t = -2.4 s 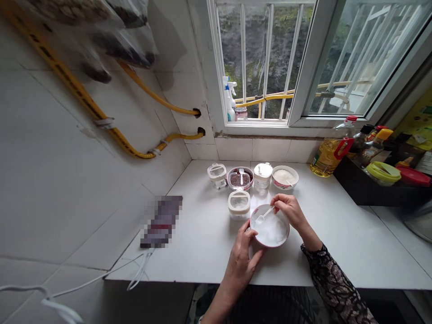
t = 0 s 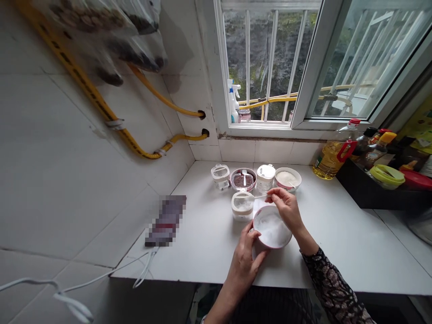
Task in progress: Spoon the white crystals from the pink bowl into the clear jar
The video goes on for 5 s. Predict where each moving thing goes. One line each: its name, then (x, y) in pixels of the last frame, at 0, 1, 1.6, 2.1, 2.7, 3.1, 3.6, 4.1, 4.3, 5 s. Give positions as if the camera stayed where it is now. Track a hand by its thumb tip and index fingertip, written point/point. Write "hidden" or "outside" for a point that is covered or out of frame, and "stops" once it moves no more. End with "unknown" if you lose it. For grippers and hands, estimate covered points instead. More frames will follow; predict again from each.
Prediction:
small white plastic spoon: (257, 198) (269, 215) (270, 213) (251, 202) (266, 218) (269, 216) (269, 215) (258, 199) (249, 206) (267, 218)
right hand: (271, 195)/(267, 196) (277, 206)/(273, 211) (280, 203)/(275, 206) (263, 199)/(255, 202) (271, 209)/(267, 215) (279, 205)/(274, 209) (279, 203)/(274, 207) (273, 195)/(268, 196) (262, 203)/(252, 206) (272, 209)/(266, 216)

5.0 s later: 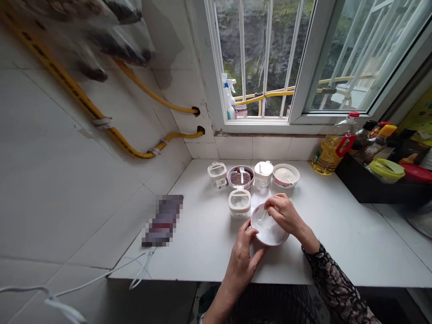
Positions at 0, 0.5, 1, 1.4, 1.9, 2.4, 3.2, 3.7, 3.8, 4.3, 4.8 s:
small white plastic spoon: (265, 215) (268, 213) (252, 194) (263, 201) (265, 221) (270, 214) (269, 205) (272, 215) (272, 215) (272, 211) (248, 199)
right hand: (269, 207)/(264, 213) (277, 202)/(272, 205) (265, 192)/(258, 194) (273, 195)/(267, 198) (271, 208)/(268, 216) (278, 202)/(274, 206) (276, 196)/(271, 201) (276, 202)/(275, 209) (278, 201)/(276, 207) (280, 199)/(277, 203) (259, 196)/(252, 199)

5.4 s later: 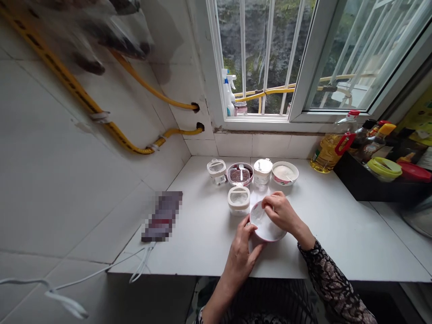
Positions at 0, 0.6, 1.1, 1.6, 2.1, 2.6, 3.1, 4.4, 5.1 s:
small white plastic spoon: (262, 212) (267, 210) (259, 195) (263, 199) (268, 216) (269, 213) (270, 210) stops
right hand: (268, 204)/(265, 211) (276, 199)/(272, 203) (271, 189)/(267, 191) (272, 193)/(266, 197) (270, 203)/(267, 211) (273, 199)/(270, 206) (276, 198)/(273, 203) (271, 200)/(268, 206) (277, 197)/(273, 201)

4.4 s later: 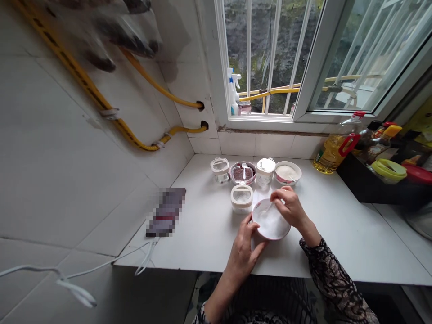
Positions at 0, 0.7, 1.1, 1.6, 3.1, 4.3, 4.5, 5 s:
small white plastic spoon: (269, 207) (271, 208) (267, 196) (253, 193) (253, 192) (269, 208) (265, 214) (270, 210)
right hand: (274, 199)/(271, 205) (280, 196)/(276, 200) (278, 190)/(275, 191) (266, 194)/(258, 196) (265, 192)/(258, 194) (277, 200)/(273, 204) (272, 206)/(268, 212) (278, 199)/(274, 203)

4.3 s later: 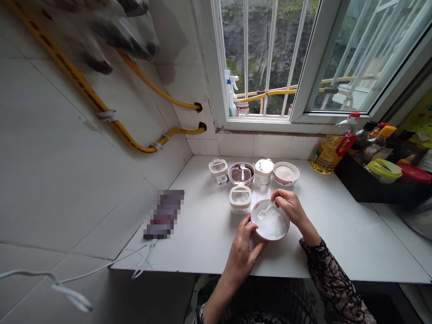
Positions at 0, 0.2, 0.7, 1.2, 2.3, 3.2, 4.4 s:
small white plastic spoon: (267, 209) (263, 214) (268, 210) (269, 205) (260, 213) (269, 209) (259, 193)
right hand: (275, 200)/(271, 204) (270, 206)/(266, 212) (276, 199)/(272, 203) (278, 196)/(275, 198) (267, 203)/(260, 207) (277, 199)/(272, 203) (273, 188)/(270, 189)

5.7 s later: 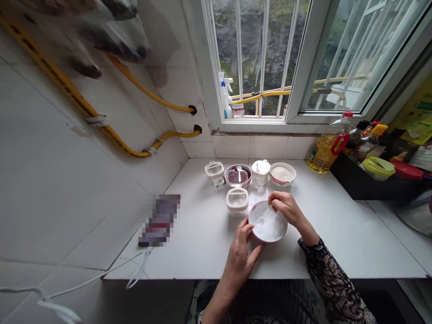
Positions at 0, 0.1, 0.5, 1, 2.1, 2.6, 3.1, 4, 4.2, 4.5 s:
small white plastic spoon: (265, 212) (266, 214) (267, 213) (267, 202) (266, 214) (268, 210) (268, 211) (249, 195) (247, 197) (263, 209)
right hand: (273, 203)/(270, 208) (271, 205)/(268, 211) (274, 203)/(271, 206) (277, 195)/(274, 196) (271, 203)/(267, 208) (275, 200)/(272, 204) (276, 201)/(272, 205) (261, 194)/(254, 195) (262, 197)/(253, 199) (271, 202)/(265, 206)

